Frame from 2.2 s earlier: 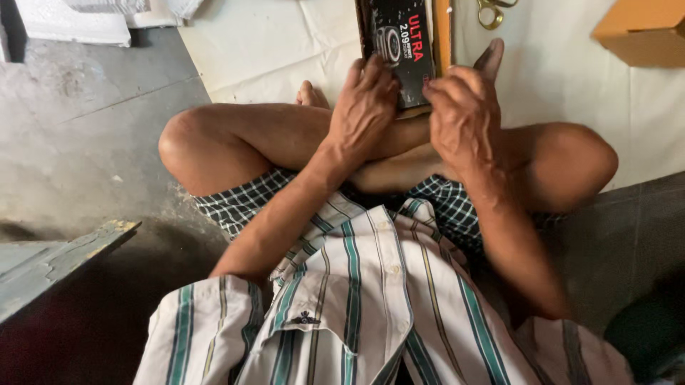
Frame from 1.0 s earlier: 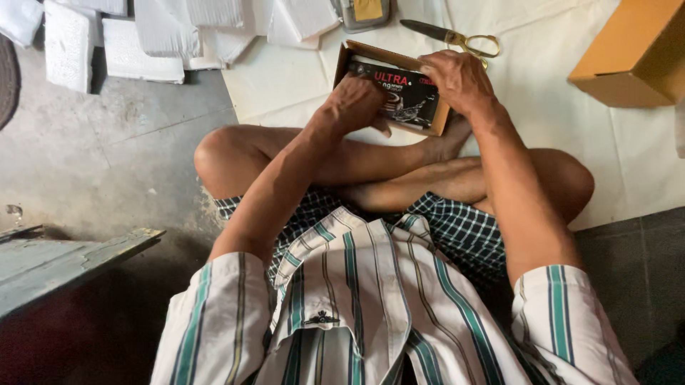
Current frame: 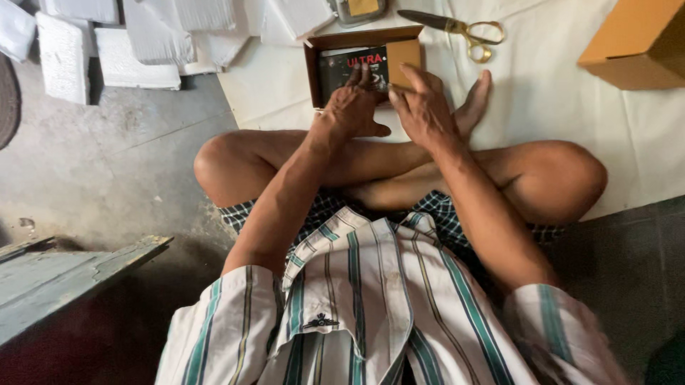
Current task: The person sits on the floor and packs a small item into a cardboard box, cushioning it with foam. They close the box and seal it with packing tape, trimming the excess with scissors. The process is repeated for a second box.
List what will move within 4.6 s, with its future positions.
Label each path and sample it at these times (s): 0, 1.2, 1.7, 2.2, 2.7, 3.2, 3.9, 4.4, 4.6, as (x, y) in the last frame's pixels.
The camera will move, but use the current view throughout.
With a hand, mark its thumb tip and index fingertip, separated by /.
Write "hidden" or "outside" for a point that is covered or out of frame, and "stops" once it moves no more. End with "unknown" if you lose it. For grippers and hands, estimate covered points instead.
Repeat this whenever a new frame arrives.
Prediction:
small brown cardboard box: (364, 68) (366, 75) (365, 72) (368, 69) (373, 67) (400, 105) (370, 149) (371, 92) (381, 78)
gold-handled scissors: (457, 27) (457, 27) (457, 27) (457, 27) (457, 27) (457, 27) (457, 27) (485, 10) outside
left hand: (388, 135)/(389, 92) (367, 97)/(351, 67) (367, 99)/(335, 63) (363, 82)/(346, 50) (363, 115)/(376, 37) (401, 137)/(341, 82) (361, 112)/(342, 99) (359, 47)/(353, 48) (366, 31)/(362, 38)
right hand: (392, 100)/(396, 88) (383, 124)/(402, 58) (388, 105)/(400, 44) (389, 83)/(423, 54) (392, 75)/(424, 56) (406, 95)/(419, 67) (395, 115)/(396, 94) (490, 20)/(503, 11) outside

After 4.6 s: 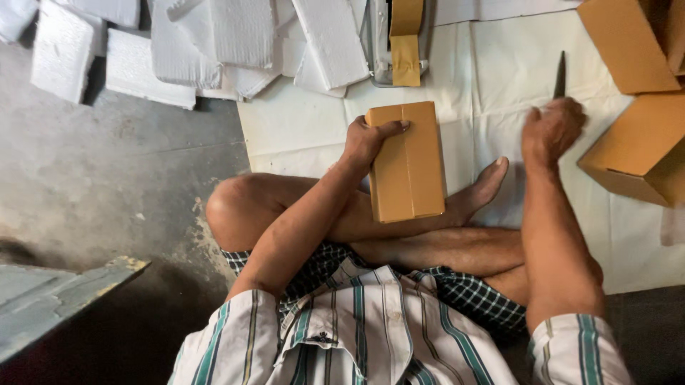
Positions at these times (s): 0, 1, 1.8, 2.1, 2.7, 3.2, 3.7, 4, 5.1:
small brown cardboard box: (407, 161) (403, 142) (411, 148) stops
gold-handled scissors: (559, 98) (546, 117) stops
brown packing tape: (405, 48) (402, 59) (403, 69) (403, 74) (406, 81) (406, 81) stops
left hand: (405, 121)/(394, 119) (403, 108)/(389, 97) (407, 114)/(390, 108) (405, 116)/(389, 106) (407, 119)/(389, 108) (407, 120)/(390, 106) (404, 119)/(389, 106) (406, 125)/(390, 103) (345, 69)/(400, 91)
right hand: (530, 108)/(545, 107) (410, 75)/(415, 82) (416, 95)/(423, 109) (416, 100)/(429, 120) (417, 103)/(429, 120) (417, 104)/(437, 119) (416, 105)/(459, 90) (410, 109)/(429, 101) (404, 130)/(423, 99)

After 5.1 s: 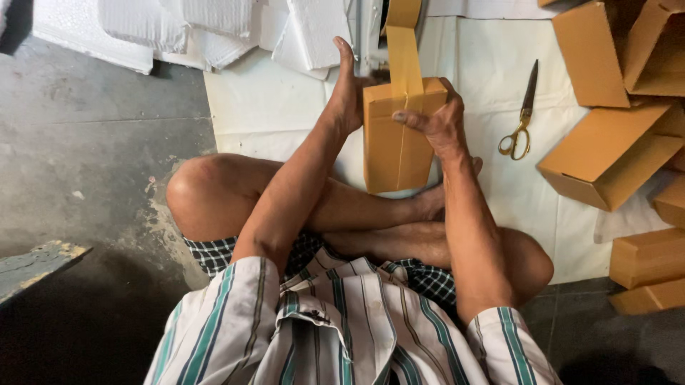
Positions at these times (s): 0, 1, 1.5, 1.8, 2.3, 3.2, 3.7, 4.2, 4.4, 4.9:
small brown cardboard box: (401, 135) (393, 134) (389, 149) (390, 154) (386, 154) (376, 173) (374, 161) (384, 158) (386, 159) (389, 156)
brown packing tape: (404, 59) (396, 59) (395, 69) (396, 79) (389, 83) (390, 93) (383, 108) (387, 116) stops
left hand: (335, 43)/(386, 77) (421, 102)/(398, 97) (400, 104)/(383, 124) (403, 112)/(379, 133) (398, 111)/(379, 131) (340, 57)/(382, 75) (371, 115)/(366, 112) (373, 113)/(361, 106) (364, 97)/(361, 107) (359, 90)/(365, 109)
right hand: (395, 116)/(415, 87) (395, 140)/(420, 105) (400, 144)/(409, 125) (407, 134)/(408, 133) (418, 115)/(413, 122) (409, 156)/(386, 152) (407, 172)/(403, 131) (415, 125)/(408, 109) (418, 125)/(408, 108) (420, 122)/(412, 102)

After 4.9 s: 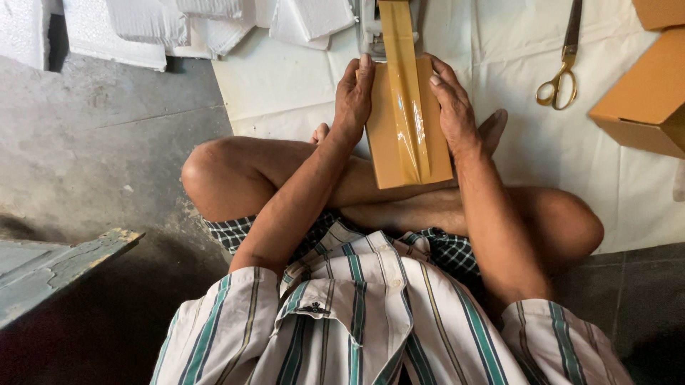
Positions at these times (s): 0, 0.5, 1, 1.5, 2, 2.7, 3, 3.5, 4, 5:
small brown cardboard box: (408, 123) (410, 125) (406, 127) (407, 126) (406, 129) (404, 131) (403, 127) (403, 126) (406, 123) (410, 171)
brown packing tape: (402, 83) (405, 91) (402, 98) (404, 102) (405, 105) (405, 113) (405, 114) (407, 116) (409, 114) (417, 118)
left hand: (365, 58)/(376, 76) (373, 58)/(387, 70) (371, 62)/(385, 76) (371, 64)/(384, 78) (402, 54)/(396, 77) (409, 60)/(398, 77) (402, 58)/(394, 67) (397, 61)/(385, 65) (397, 60)/(388, 66) (371, 41)/(403, 65)
right hand: (434, 80)/(425, 58) (453, 86)/(440, 64) (441, 104)/(431, 88) (439, 103)/(431, 89) (440, 111)/(439, 96) (438, 118)/(441, 99) (446, 117)/(485, 101) (398, 189)/(427, 166) (406, 193)/(409, 177) (442, 164)/(430, 142)

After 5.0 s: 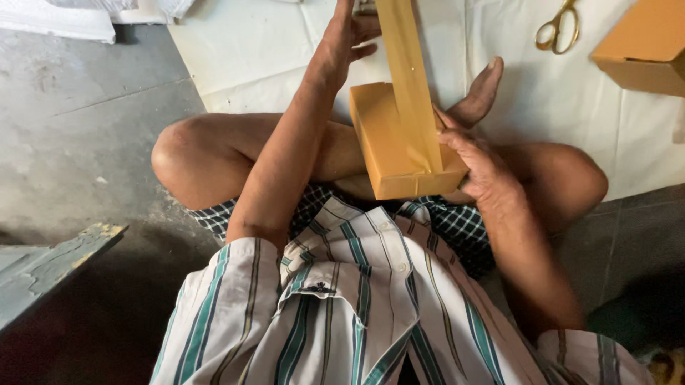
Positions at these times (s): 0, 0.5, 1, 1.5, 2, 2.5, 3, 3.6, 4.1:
small brown cardboard box: (405, 142) (399, 110) (396, 110) (405, 101) (404, 143) (417, 163) (414, 172) (424, 189) (446, 208)
brown packing tape: (408, 80) (405, 69) (397, 80) (400, 91) (399, 98) (415, 77) (402, 23) (395, 49) (392, 50)
left hand: outside/(387, 16) outside/(379, 19) (402, 78)/(384, 95) (385, 163)/(373, 132) (394, 161)/(384, 127) (376, 183)/(380, 141) (401, 198)/(382, 147) (408, 159)/(403, 158) (424, 180)/(416, 170)
right hand: (439, 132)/(424, 107) (430, 109)/(425, 75) (426, 117)/(430, 75) (432, 120)/(443, 75) (433, 118)/(428, 88) (489, 159)/(490, 98) (434, 182)/(450, 129) (439, 149)/(425, 131) (456, 162)/(440, 145)

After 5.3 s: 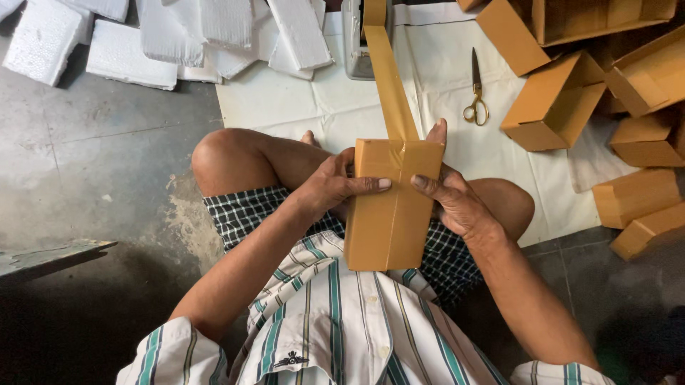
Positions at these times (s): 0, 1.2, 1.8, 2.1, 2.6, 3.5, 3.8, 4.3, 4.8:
small brown cardboard box: (393, 203) (384, 184) (383, 187) (388, 188) (395, 175) (386, 151) (382, 151) (386, 142) (386, 141)
brown packing tape: (390, 81) (381, 88) (386, 96) (385, 97) (389, 99) (388, 104) (385, 113) (388, 115) (389, 118)
left hand: (386, 184)/(374, 159) (369, 205)/(371, 157) (372, 208)/(372, 161) (371, 212)/(367, 172) (375, 203)/(372, 163) (345, 122)/(345, 112) (369, 102)/(354, 108) (364, 88)/(363, 100) (363, 89)/(361, 98)
right hand: (416, 179)/(404, 155) (396, 204)/(403, 157) (378, 187)/(414, 131) (377, 165)/(408, 138) (437, 160)/(407, 181) (412, 153)/(400, 126) (407, 160)/(406, 125) (420, 143)/(408, 121) (408, 172)/(414, 128)

